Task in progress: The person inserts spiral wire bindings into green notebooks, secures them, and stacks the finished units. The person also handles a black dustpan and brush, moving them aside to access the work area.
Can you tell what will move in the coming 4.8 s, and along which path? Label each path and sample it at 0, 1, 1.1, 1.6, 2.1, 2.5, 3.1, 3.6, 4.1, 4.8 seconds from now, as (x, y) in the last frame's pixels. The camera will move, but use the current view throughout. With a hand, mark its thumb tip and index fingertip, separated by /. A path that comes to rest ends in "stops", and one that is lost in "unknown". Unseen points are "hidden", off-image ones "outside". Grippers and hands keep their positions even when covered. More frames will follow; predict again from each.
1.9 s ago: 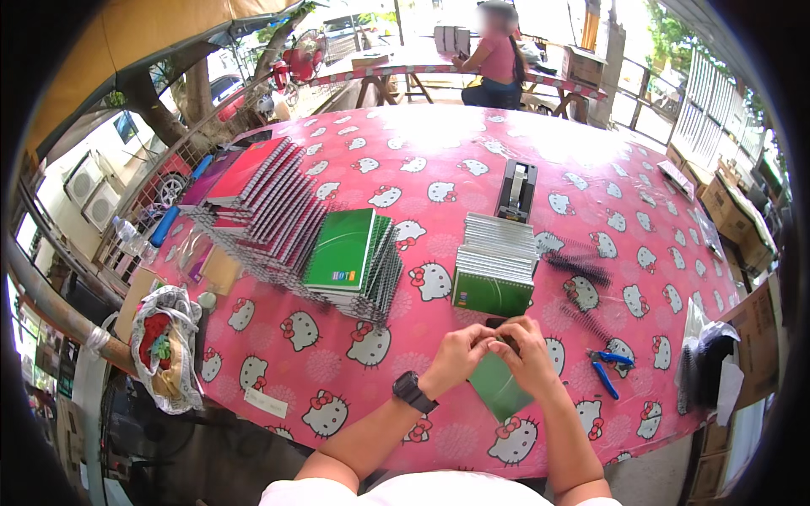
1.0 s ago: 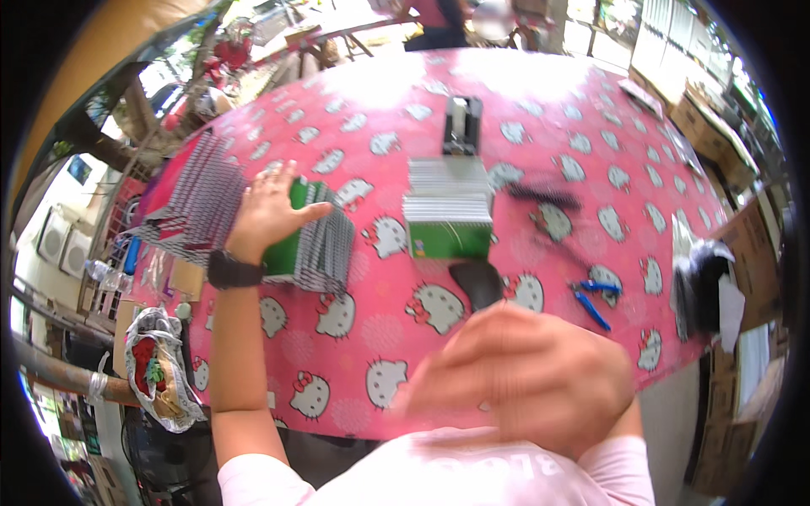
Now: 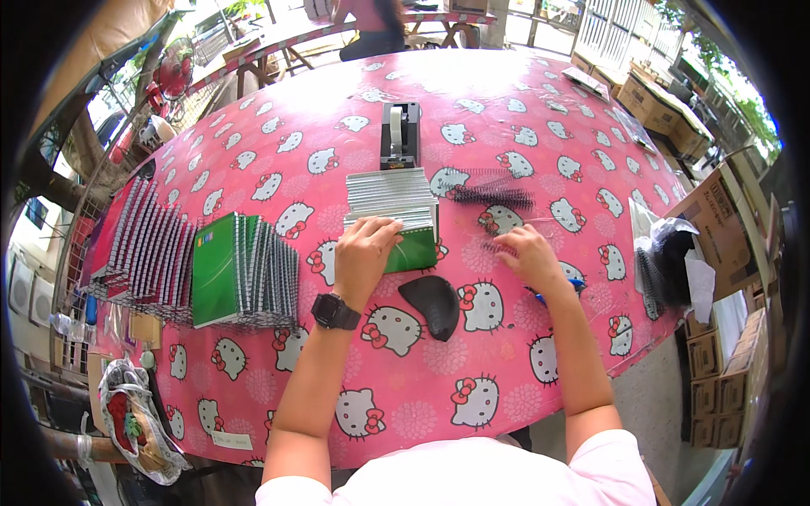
green spiral notebook: (402, 249) (398, 262) (401, 262) (398, 262) (390, 265) (394, 269) (382, 266) (376, 269) (372, 264) (387, 278)
curved black rubber pad: (433, 304) (433, 304) (433, 304) (433, 304) (433, 304) (433, 304) (433, 304) (433, 304) (433, 304) (473, 300)
black spiral wire coil: (525, 243) (461, 245) (453, 247) (464, 250) (459, 249) (460, 249) (460, 255) hidden hidden (450, 292)
left hand: (400, 238)/(400, 224) (402, 262)/(406, 246) (402, 262)/(406, 245) (395, 265)/(406, 249) (402, 263)/(406, 249) (403, 268)/(409, 260) (426, 274)/(422, 259) (429, 271)/(422, 263) (435, 273)/(425, 264) (424, 280)/(415, 269)
right hand: (503, 251)/(498, 241) (441, 251)/(441, 235) (430, 252)/(431, 236) (446, 253)/(443, 238) (439, 256)/(435, 241) (444, 260)/(438, 246) (442, 253)/(433, 247) (501, 263)/(500, 249) (496, 247)/(496, 233) (500, 311)/(487, 276)

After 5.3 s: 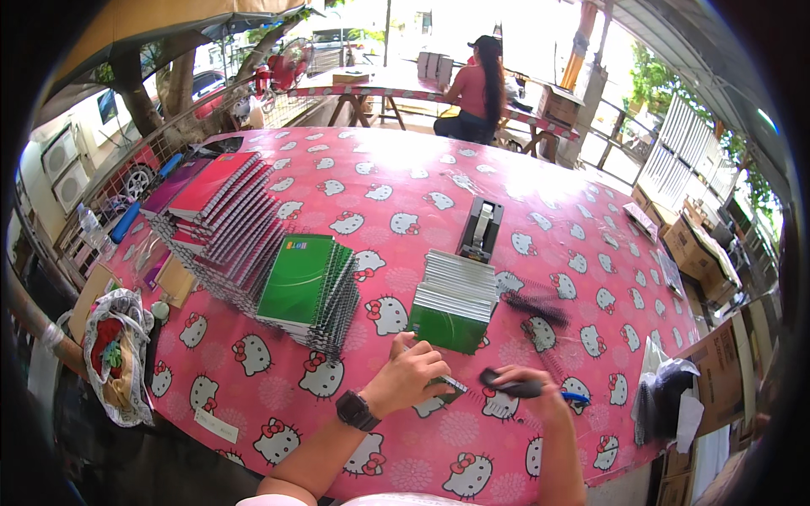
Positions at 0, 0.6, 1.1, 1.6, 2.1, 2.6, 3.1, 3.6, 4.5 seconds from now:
green spiral notebook: (437, 379) (434, 380) (428, 378) (436, 381) (441, 383) (454, 383) (456, 392) (447, 393) (304, 267)
curved black rubber pad: (510, 383) (470, 378) (462, 370) (455, 360) (446, 354) (511, 374) stops
black spiral wire coil: (483, 401) (478, 410) (458, 402) (458, 389) (459, 383) (463, 374) (453, 369) (443, 372) hidden
left hand: (449, 393)/(445, 379) (445, 393)/(452, 348) (422, 375)/(409, 333) (421, 364)/(420, 346) (417, 364)/(423, 345) (424, 364)/(431, 348) (442, 374)/(443, 361) (441, 376)/(435, 362) (268, 277)/(267, 266)
right hand: (531, 393)/(492, 381) (470, 385)/(466, 374) (462, 381)/(455, 370) (457, 367)/(456, 360) (458, 354)/(447, 353) (506, 389)/(524, 363) (445, 381)/(459, 362) (444, 375)/(449, 367) (341, 220)/(332, 231)

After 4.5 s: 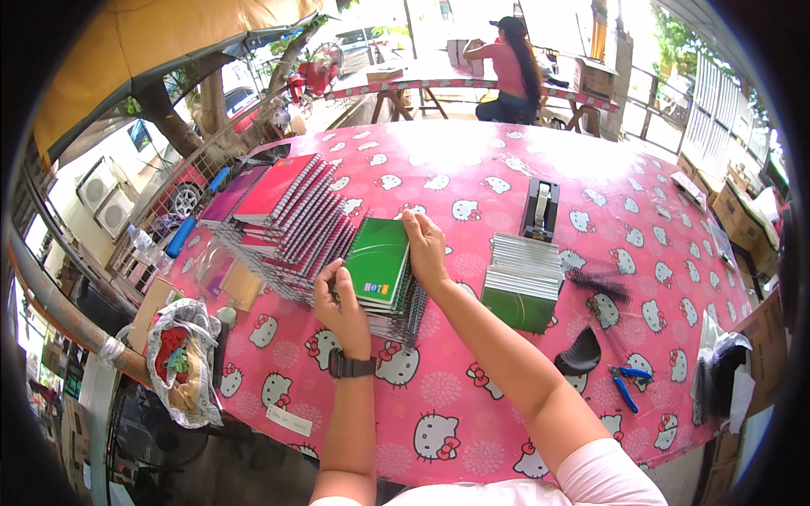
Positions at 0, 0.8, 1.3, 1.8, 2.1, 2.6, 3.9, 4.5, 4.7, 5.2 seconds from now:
green spiral notebook: (516, 311) (516, 311) (516, 311) (516, 311) (516, 311) (515, 303) (513, 351) (512, 356) stops
black spiral wire coil: hidden hidden hidden hidden hidden hidden (588, 319) (575, 363) (571, 362) (568, 368)
left hand: (340, 272)/(338, 262) (314, 292)/(342, 278) (331, 278)/(337, 260) (322, 276)/(339, 257) (327, 272)/(337, 255) (466, 338)/(459, 315) (512, 358)/(532, 345) (510, 360)/(531, 351) (511, 359)/(531, 351) (526, 366)/(527, 351)
right hand: (406, 212)/(398, 224) (429, 217)/(420, 248) (390, 214)/(395, 226) (412, 216)/(417, 239) (411, 218)/(405, 230) (527, 297)/(531, 283) (584, 335)/(583, 317) (568, 363)/(562, 352) (569, 361)/(561, 351) (561, 368)/(555, 341)

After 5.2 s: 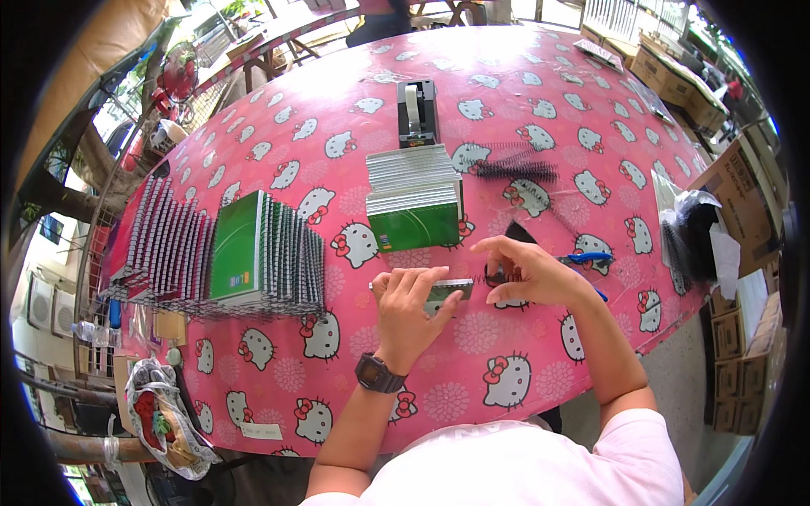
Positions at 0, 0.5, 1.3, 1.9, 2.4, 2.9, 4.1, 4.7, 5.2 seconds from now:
green spiral notebook: (428, 291) (417, 292) (430, 305) (430, 302) (424, 301) (440, 298) (440, 307) (422, 319) (216, 267)
curved black rubber pad: (509, 252) (509, 252) (500, 289) (473, 282) (463, 279) (453, 270) hidden hidden (436, 297)
black spiral wire coil: (501, 278) (492, 290) (505, 313) (504, 309) (479, 319) (462, 289) (441, 282) (414, 292) (235, 236)
left hand: (451, 291)/(445, 275) (464, 298)/(460, 283) (449, 314)/(440, 303) (448, 308)/(436, 267) (425, 300)/(395, 253) (423, 294)/(409, 273) (422, 287)/(418, 276) (427, 293)/(409, 280) (188, 179)/(194, 178)
right hand: (493, 281)/(474, 253) (484, 278)/(476, 249) (507, 287)/(475, 279) (476, 282)/(464, 278) (463, 283)/(454, 275) (465, 267)/(447, 270) (428, 298)/(427, 270) (423, 296)/(424, 284) (433, 310)/(416, 259)

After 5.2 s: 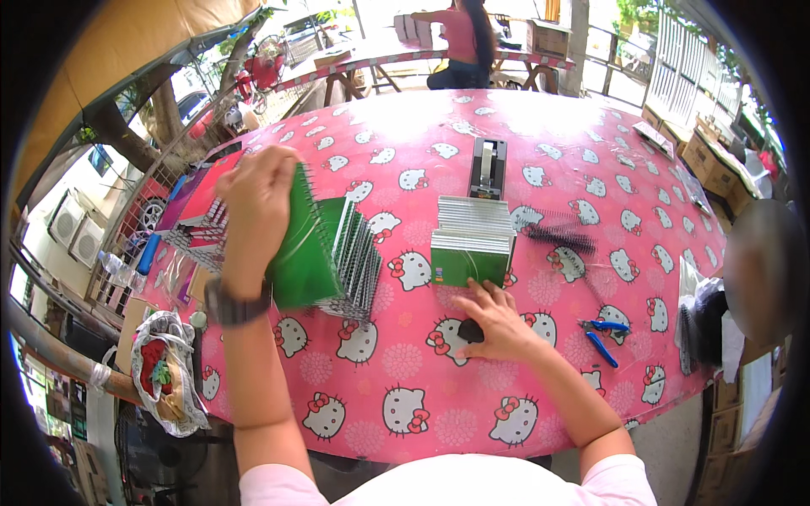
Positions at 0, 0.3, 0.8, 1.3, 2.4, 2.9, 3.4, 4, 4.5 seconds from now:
green spiral notebook: (301, 247) (317, 241) (317, 239) (310, 236) stops
green spiral notebook: (470, 268) (470, 268) (470, 268) (467, 266) (454, 303) (456, 302) (447, 304) (460, 311) (467, 364)
curved black rubber pad: (472, 330) (490, 329) (510, 329) (510, 329) (510, 329) (510, 329) (510, 329) (513, 320) (504, 346)
black spiral wire coil: hidden hidden (571, 262) (578, 259) (536, 297) (531, 303) (522, 319) (520, 346) (521, 373)
left hand: (296, 165)/(298, 167) (322, 191)/(320, 193) (351, 212)/(334, 186) (475, 256)/(475, 241) (470, 307)/(475, 298) (475, 305)/(475, 296) (487, 320)/(484, 305) (490, 324)/(482, 310) (477, 361)/(470, 347)
right hand: (464, 344)/(461, 296) (480, 352)/(480, 323) (561, 268)/(570, 254) (566, 255)/(565, 243) (506, 304)/(500, 292) (506, 310)/(499, 298) (510, 309)/(510, 281) (514, 351)/(515, 306) (520, 360)/(500, 343)

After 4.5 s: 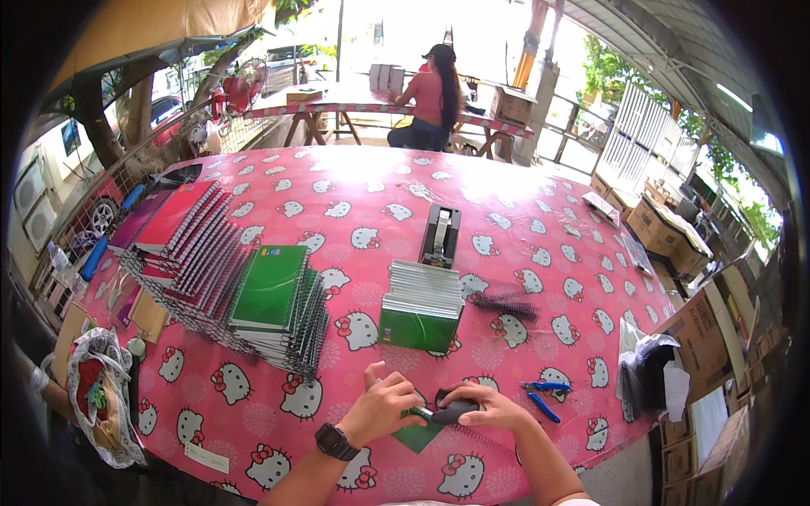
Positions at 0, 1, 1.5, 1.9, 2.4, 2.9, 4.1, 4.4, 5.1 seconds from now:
green spiral notebook: (415, 424) (410, 404) (421, 405) (421, 404) (418, 399) (426, 399) (358, 389) (362, 395) (357, 399)
curved black rubber pad: (453, 409) (449, 396) (443, 389) (429, 394) (421, 379) (491, 367) hidden hidden hidden
black spiral wire coil: (468, 433) (450, 439) (453, 424) (442, 416) (428, 407) (433, 387) (395, 382) (391, 384) (392, 395)
left hand: (424, 422)/(418, 408) (412, 400)/(397, 354) (399, 397)/(397, 380) (393, 388)/(393, 369) (390, 384)/(395, 365) (404, 380)/(411, 367) (363, 382)/(358, 376) (364, 382)/(360, 377) (329, 357)/(325, 353)
right hand: (469, 422)/(448, 405) (453, 409)/(445, 395) (441, 405)/(438, 387) (444, 402)/(429, 381) (424, 397)/(421, 374) (445, 400)/(456, 358) (379, 400)/(392, 371) (375, 395)/(389, 373) (425, 349)/(433, 319)

